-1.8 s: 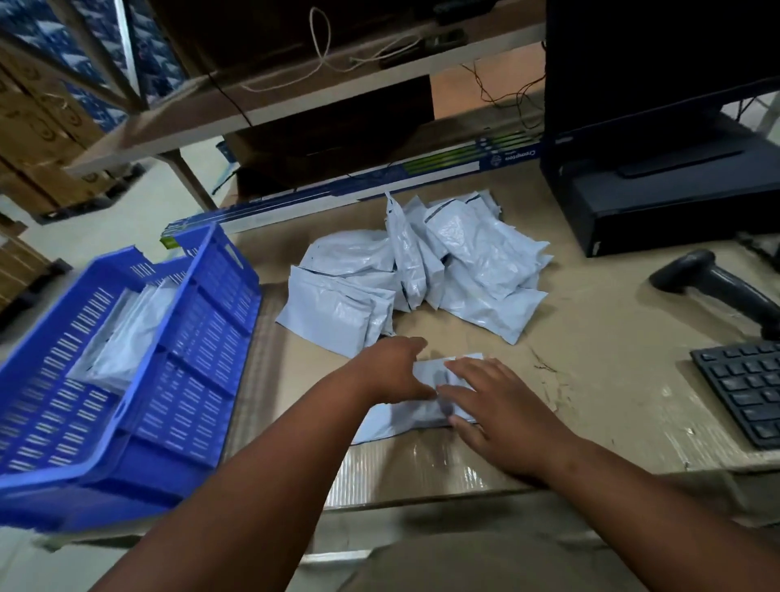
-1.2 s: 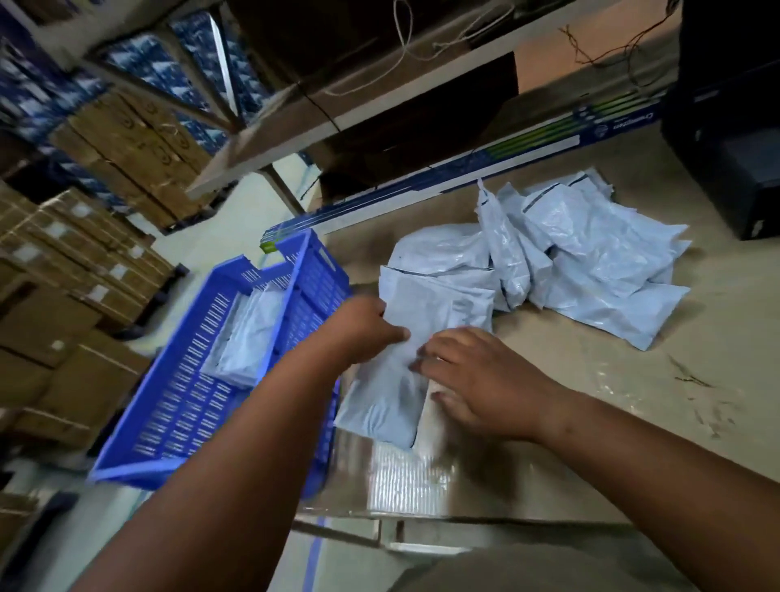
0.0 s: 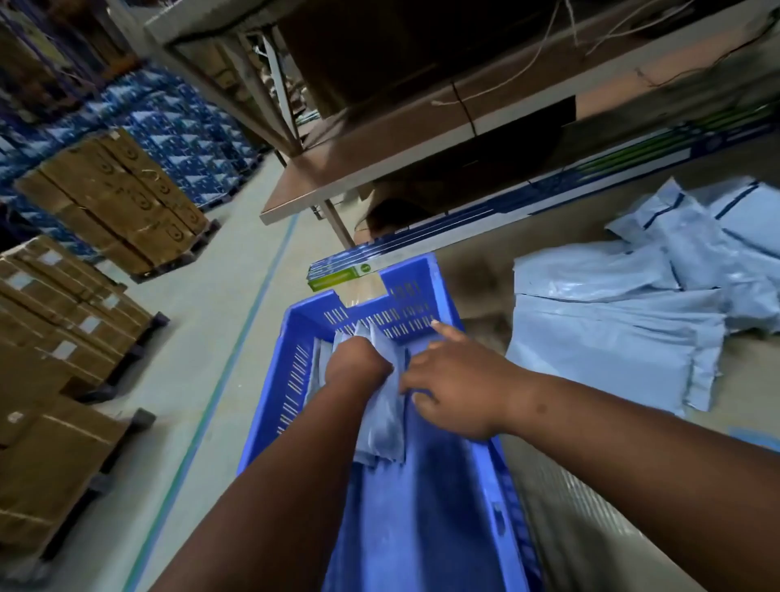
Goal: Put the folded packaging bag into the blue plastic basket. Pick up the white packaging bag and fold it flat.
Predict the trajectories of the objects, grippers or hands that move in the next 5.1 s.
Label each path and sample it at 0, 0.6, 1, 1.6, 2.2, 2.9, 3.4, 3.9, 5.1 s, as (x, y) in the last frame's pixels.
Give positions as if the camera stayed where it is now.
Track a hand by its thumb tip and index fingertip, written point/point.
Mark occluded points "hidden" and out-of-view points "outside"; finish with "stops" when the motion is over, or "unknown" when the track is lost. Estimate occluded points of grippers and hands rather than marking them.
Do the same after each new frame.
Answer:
white packaging bag: (597, 354) (597, 354) (597, 354) (622, 356) (656, 386) (628, 410) (753, 492) outside outside
left hand: (387, 356)/(363, 339) (367, 343)/(349, 341) (402, 308)/(382, 318) (622, 352)/(596, 350) (654, 423)/(629, 391) (679, 455)/(630, 384) outside/(763, 413) outside/(762, 435) outside
right hand: (418, 390)/(405, 392) (413, 393)/(405, 392) (445, 363)/(425, 337) (667, 349)/(670, 334) (751, 353)/(745, 349) (685, 343)/(692, 356) outside outside outside

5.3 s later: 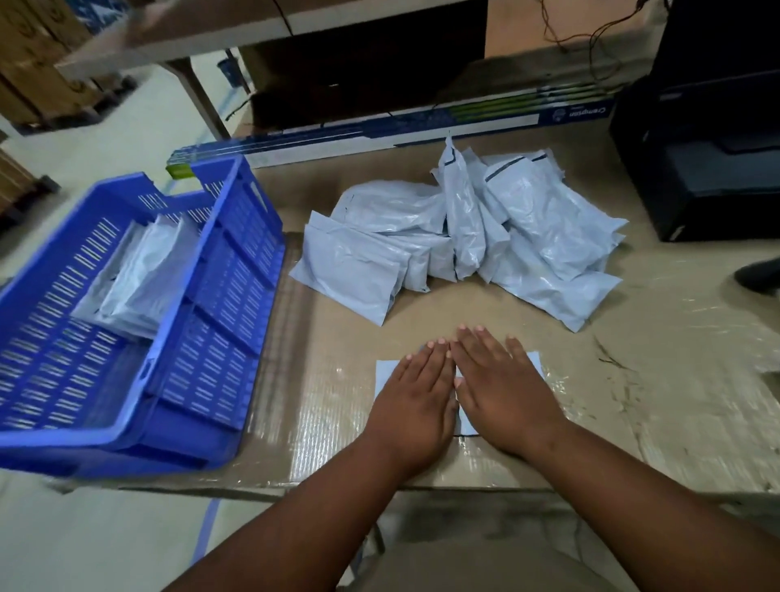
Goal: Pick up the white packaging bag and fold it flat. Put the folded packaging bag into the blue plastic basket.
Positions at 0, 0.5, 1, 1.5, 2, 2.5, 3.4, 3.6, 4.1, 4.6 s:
white packaging bag: (458, 394) (455, 393) (467, 377) (461, 378) (460, 382) (464, 380) (464, 380) (478, 380) (429, 350) (202, 239)
left hand: (450, 396)/(449, 356) (450, 402)/(433, 350) (419, 415)/(403, 363) (434, 392)/(425, 355) (495, 405)/(490, 358) (452, 397)/(436, 349) (432, 391)/(405, 341) (489, 387)/(485, 330) (449, 307)/(438, 305) (205, 189)/(179, 185)
right hand: (462, 379)/(458, 343) (449, 384)/(454, 335) (432, 421)/(429, 370) (485, 377)/(479, 339) (504, 396)/(510, 350) (482, 394)/(489, 344) (510, 400)/(520, 344) (510, 413)/(511, 354) (468, 391)/(457, 354) (225, 276)/(217, 250)

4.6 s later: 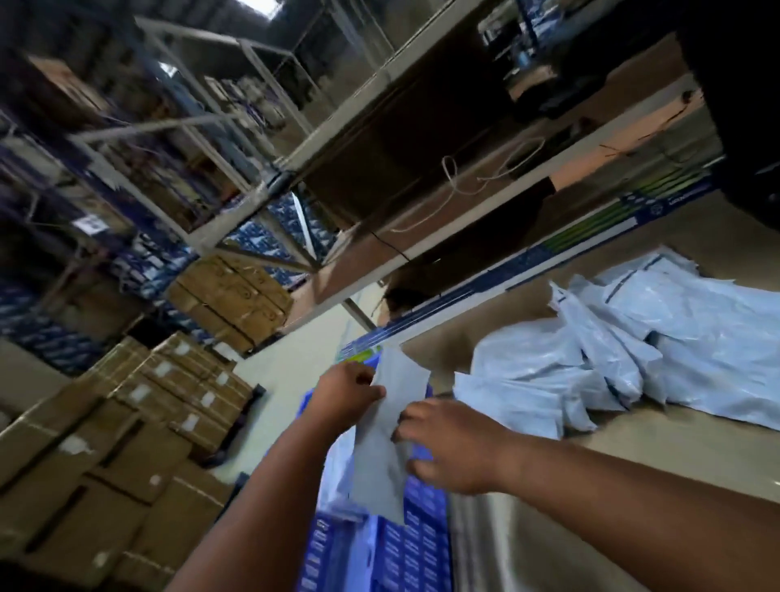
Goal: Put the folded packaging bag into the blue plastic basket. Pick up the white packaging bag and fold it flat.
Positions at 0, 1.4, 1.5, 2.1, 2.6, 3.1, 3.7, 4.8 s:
white packaging bag: (388, 433) (365, 465) (361, 463) (355, 455) stops
white packaging bag: (506, 406) (506, 406) (506, 406) (495, 425) (552, 463) (685, 574) (666, 554) (659, 578)
left hand: (380, 391)/(365, 394) (350, 423)/(345, 416) (347, 416)/(342, 415) (434, 384)/(423, 393) (506, 444)/(497, 450) outside/(643, 537) (676, 586)/(629, 510) (705, 550)/(668, 488)
right hand: (410, 462)/(398, 439) (353, 431)/(356, 435) (351, 427)/(355, 430) (508, 438)/(525, 405) (577, 455)/(567, 445) (756, 520)/(719, 502) (697, 591)/(666, 515) (713, 537)/(684, 481)

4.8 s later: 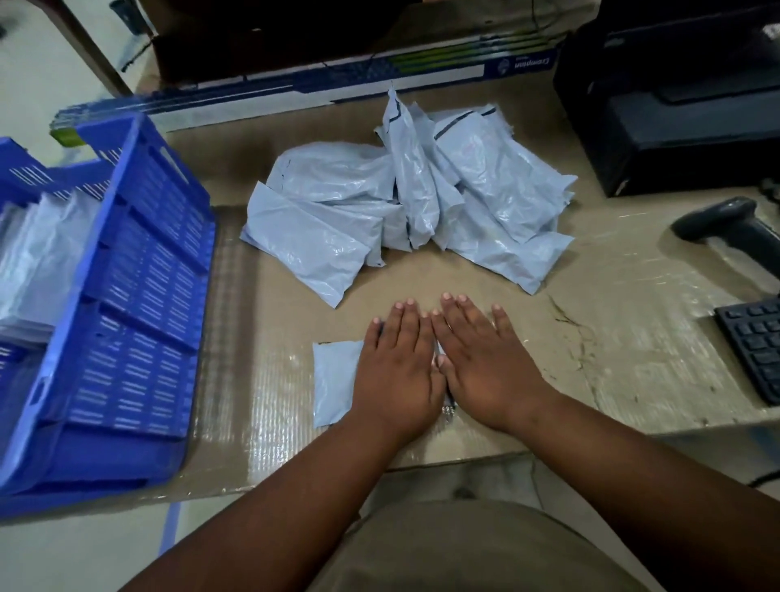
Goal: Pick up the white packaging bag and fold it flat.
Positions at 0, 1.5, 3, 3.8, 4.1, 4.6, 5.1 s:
white packaging bag: (392, 381) (373, 377) (383, 381) (365, 384) stops
left hand: (435, 362)/(425, 317) (361, 370)/(336, 324) (395, 405)/(391, 352) (322, 396)/(311, 342) (349, 396)/(346, 341) (363, 394)/(354, 346) (323, 394)/(307, 344)
right hand: (444, 353)/(439, 312) (401, 365)/(402, 315) (403, 404)/(417, 344) (422, 384)/(445, 328) (403, 384)/(413, 328) (384, 400)/(400, 335) (439, 382)/(451, 330)

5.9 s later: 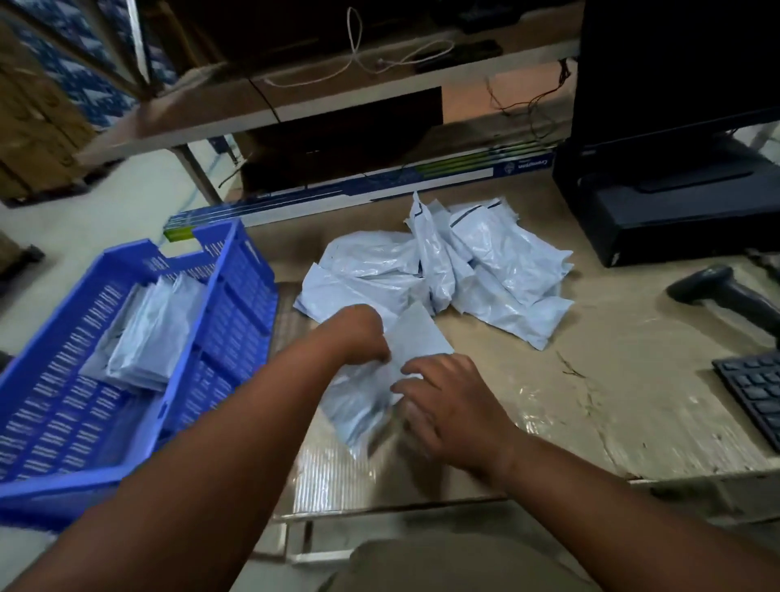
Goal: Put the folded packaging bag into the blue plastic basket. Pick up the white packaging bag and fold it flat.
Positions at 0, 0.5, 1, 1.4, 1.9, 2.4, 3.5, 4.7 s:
white packaging bag: (384, 378) (205, 294) (117, 315) (183, 339) (190, 324) (183, 327) (173, 326) (173, 326)
white packaging bag: (341, 297) (341, 297) (341, 297) (341, 297) (341, 297) (341, 297) (350, 322) (430, 403)
left hand: (391, 356)/(371, 349) (233, 265)/(202, 264) (150, 289)/(124, 285) (185, 309)/(187, 301) (218, 346)/(221, 311) (210, 334)/(214, 307) (340, 345)/(336, 323) (428, 412)/(414, 374)
right hand: (411, 406)/(399, 391) (243, 322)/(229, 298) (150, 305)/(149, 300) (169, 312)/(174, 314) (176, 314)/(188, 324) (169, 315)/(183, 322) (357, 377)/(358, 366) (441, 405)/(435, 368)

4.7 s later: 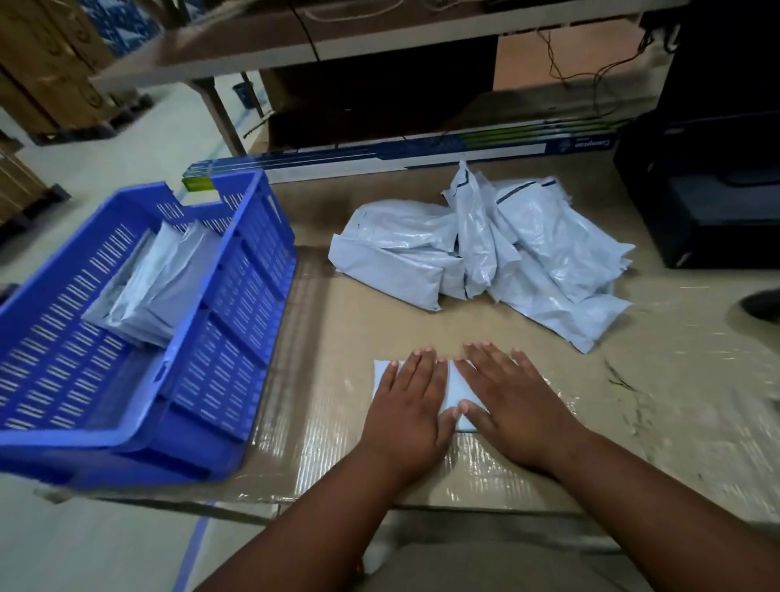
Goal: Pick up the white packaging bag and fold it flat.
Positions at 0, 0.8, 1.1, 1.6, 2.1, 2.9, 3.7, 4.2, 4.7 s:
white packaging bag: (451, 395) (440, 403) (437, 403) (439, 397) (444, 399) (441, 395) (459, 395) stops
left hand: (451, 406)/(438, 363) (491, 393)/(486, 351) (492, 392)/(486, 349) (470, 390)/(472, 348) (458, 389)/(461, 349) (417, 389)/(402, 346) (407, 424)/(399, 375) (475, 439)/(474, 381) (464, 413)/(467, 366)
right hand: (467, 400)/(463, 358) (501, 383)/(499, 346) (499, 384)/(498, 348) (487, 377)/(480, 337) (469, 380)/(470, 343) (466, 383)/(471, 344) (423, 432)/(430, 379) (494, 422)/(500, 370) (476, 410)/(464, 361)

